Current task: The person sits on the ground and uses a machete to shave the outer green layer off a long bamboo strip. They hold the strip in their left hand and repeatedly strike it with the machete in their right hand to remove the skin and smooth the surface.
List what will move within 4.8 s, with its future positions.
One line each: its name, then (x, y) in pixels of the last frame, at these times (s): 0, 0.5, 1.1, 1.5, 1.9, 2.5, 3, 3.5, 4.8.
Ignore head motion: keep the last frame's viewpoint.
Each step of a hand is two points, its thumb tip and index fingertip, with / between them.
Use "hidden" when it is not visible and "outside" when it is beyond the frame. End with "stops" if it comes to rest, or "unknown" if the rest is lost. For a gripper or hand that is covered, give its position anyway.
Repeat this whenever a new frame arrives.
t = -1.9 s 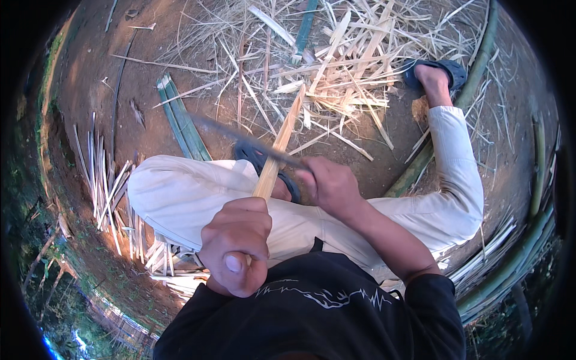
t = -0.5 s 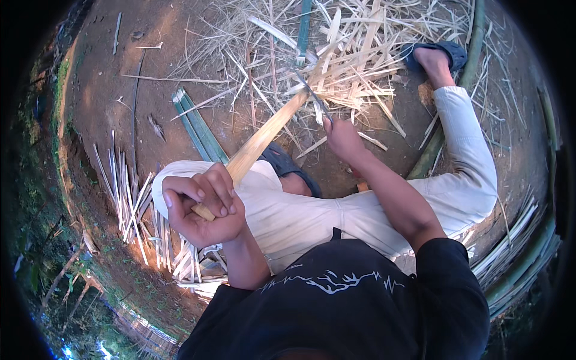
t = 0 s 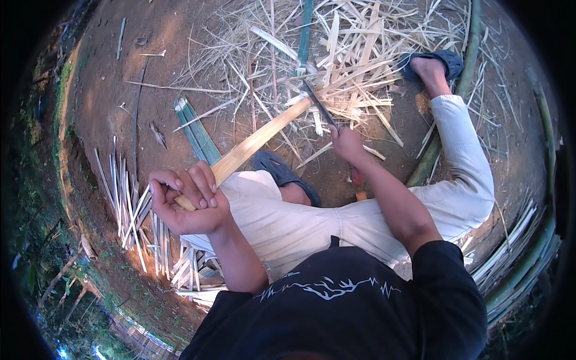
machete with wooden handle: (325, 112) (299, 125) (331, 114) (332, 117) (313, 117) (339, 107) (424, 65) (521, 69) (187, 107)
long flat bamboo strip: (245, 150) (244, 152) (253, 152) (245, 163) (231, 179) (246, 187) (262, 118) (374, 158) (214, 152)
left hand: (148, 184)/(177, 188) (150, 195)/(174, 197) (155, 187)/(183, 187) (152, 194)/(178, 196) (131, 252)/(158, 253) (104, 331)/(126, 334) (103, 243)/(115, 250) (166, 259)/(169, 205) (225, 159)/(254, 197)
right hand: (331, 127)/(338, 137) (315, 153)/(324, 154) (340, 134)/(344, 135) (345, 133)/(350, 135) (328, 135)/(334, 137) (345, 122)/(346, 129) (428, 67)/(398, 72) (491, 64)/(477, 46) (225, 26)/(237, 20)

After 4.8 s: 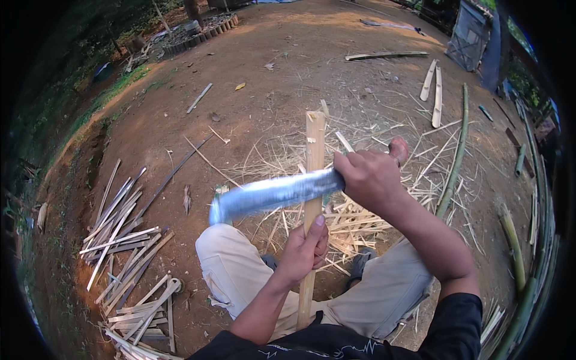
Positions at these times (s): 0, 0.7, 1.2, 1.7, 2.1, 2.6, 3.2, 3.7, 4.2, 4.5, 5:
machete with wooden handle: (306, 186) (336, 117) (311, 172) (328, 151) (295, 188) (293, 170) (296, 224) (307, 194) (324, 175) (304, 218) (319, 180)
long flat bamboo strip: (312, 211) (295, 203) (231, 176) (226, 130) (255, 164) (281, 180) (309, 182) (312, 174) (304, 188) (320, 183) (313, 200)
left hand: (319, 216)/(317, 243) (284, 203)/(306, 228) (187, 163)/(229, 154) (180, 192)/(171, 178) (276, 183)/(283, 188) (290, 201)/(301, 213) (319, 222)/(323, 239) (319, 215)/(321, 223) (310, 207)/(321, 215) (326, 216)/(331, 230) (321, 217)/(326, 228)
right hand: (343, 165)/(348, 166) (353, 143)/(365, 149) (299, 204)/(309, 206) (318, 179)/(326, 178) (293, 208)/(298, 220) (324, 187)/(319, 171) (326, 205)/(333, 203) (344, 157)/(347, 161) (353, 178)/(356, 176) (340, 200)/(342, 199) (347, 171)/(349, 174)

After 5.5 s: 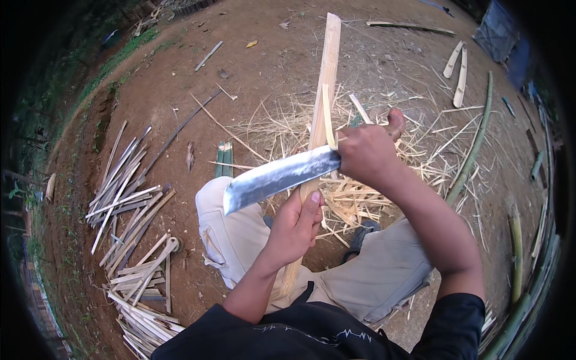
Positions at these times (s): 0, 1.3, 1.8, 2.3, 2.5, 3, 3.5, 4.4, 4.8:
machete with wooden handle: (308, 166) (326, 122) (317, 114) (383, 110) (367, 126) (278, 165) (280, 187) (360, 76) (407, 75)
long flat bamboo strip: (316, 146) (224, 112) (218, 164) (240, 150) (251, 135) (291, 137) (300, 145) (326, 171) (307, 163)
left hand: (317, 193)/(322, 204) (249, 126)/(269, 114) (182, 176)/(173, 133) (240, 181)/(250, 187) (255, 161)/(273, 165) (293, 170)/(303, 182) (307, 195)/(316, 208) (313, 226)/(318, 241) (288, 241)/(298, 252)
right hand: (348, 138)/(347, 137) (309, 162)/(320, 161) (330, 162)/(339, 157) (370, 116)/(366, 119) (366, 132)/(360, 131) (323, 159)/(322, 151) (330, 163)/(336, 164) (390, 106)/(392, 110) (396, 105)/(404, 111)

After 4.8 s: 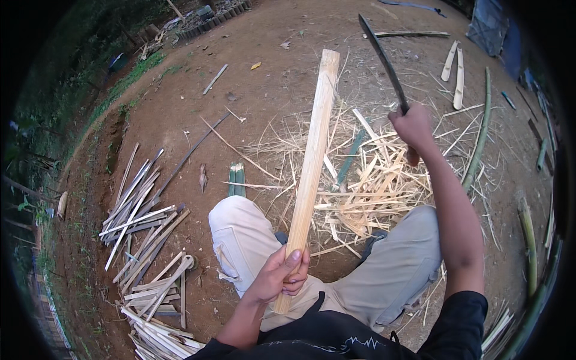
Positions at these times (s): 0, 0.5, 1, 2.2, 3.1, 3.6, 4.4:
machete with wooden handle: (397, 85) (392, 91) (378, 94) (312, 128) (334, 103) (307, 182) (295, 200)
long flat bamboo strip: (310, 178) (334, 181) (334, 182) (323, 179) (327, 195) (300, 198) (299, 172)
left hand: (296, 250)/(307, 261) (309, 257)/(321, 266) (322, 243)/(330, 261) (327, 215)/(325, 233) (324, 239)/(324, 253) (309, 234)/(311, 248) (309, 211)/(315, 228)
right hand: (390, 116)/(398, 120) (369, 102)/(376, 112) (355, 109)/(364, 125) (359, 138)/(366, 139) (367, 121)/(370, 123) (343, 148)/(345, 148) (336, 164)/(340, 163)

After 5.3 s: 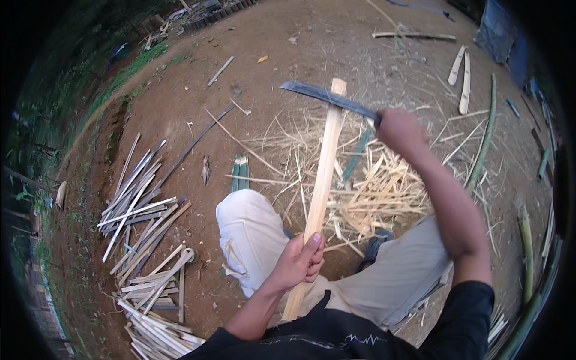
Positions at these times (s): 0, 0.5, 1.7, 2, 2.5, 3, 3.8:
machete with wooden handle: (347, 104) (364, 84) (348, 102) (358, 89) (295, 199) (335, 112) (315, 142)
long flat bamboo strip: (320, 196) (302, 183) (328, 190) (320, 188) (312, 172) (318, 191) (318, 190)
left hand: (317, 233)/(319, 249) (301, 234)/(313, 249) (319, 235)/(327, 258) (315, 242)/(322, 263) (309, 224)/(320, 248) (317, 245)/(325, 270) (320, 237)/(327, 262)
right hand: (371, 131)/(372, 133) (383, 118)/(389, 121) (377, 126)/(379, 128) (385, 113)/(389, 115) (338, 178)/(341, 177) (372, 126)/(374, 127) (367, 132)/(368, 131)

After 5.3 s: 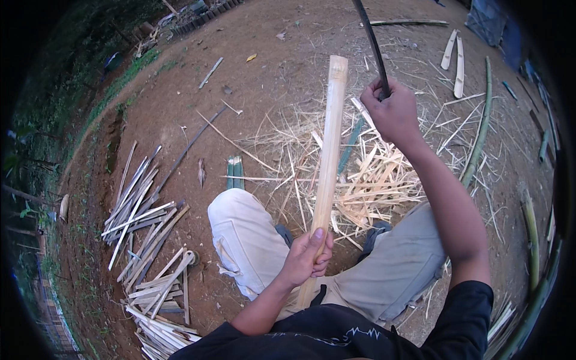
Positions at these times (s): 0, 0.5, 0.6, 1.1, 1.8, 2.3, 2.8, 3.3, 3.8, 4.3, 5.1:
machete with wooden handle: (378, 58) (338, 79) (346, 75) (346, 87) (273, 212) (304, 81) (298, 113) (326, 108) (337, 83) (356, 80) (276, 199)
long flat bamboo strip: (326, 184) (267, 175) (257, 175) (243, 169) (283, 168) (315, 179) (305, 172) (309, 187) (307, 182) (303, 173) (285, 148)
left hand: (316, 226)/(330, 244) (270, 196)/(288, 198) (257, 190)/(272, 189) (246, 180)/(257, 178) (277, 187)/(301, 216) (300, 216)/(318, 235) (296, 218)/(311, 236) (297, 225)/(305, 246) (291, 227)/(307, 247) (285, 211)/(322, 228) (275, 169)/(301, 183)
right hand: (362, 94)/(369, 98) (349, 124)/(356, 127) (355, 118)/(362, 122) (355, 109)/(369, 112) (311, 181)/(314, 177) (347, 103)/(353, 103) (352, 110)/(356, 111) (371, 107)/(370, 107) (371, 108)/(371, 107) (336, 101)/(341, 120) (316, 171)/(321, 169)

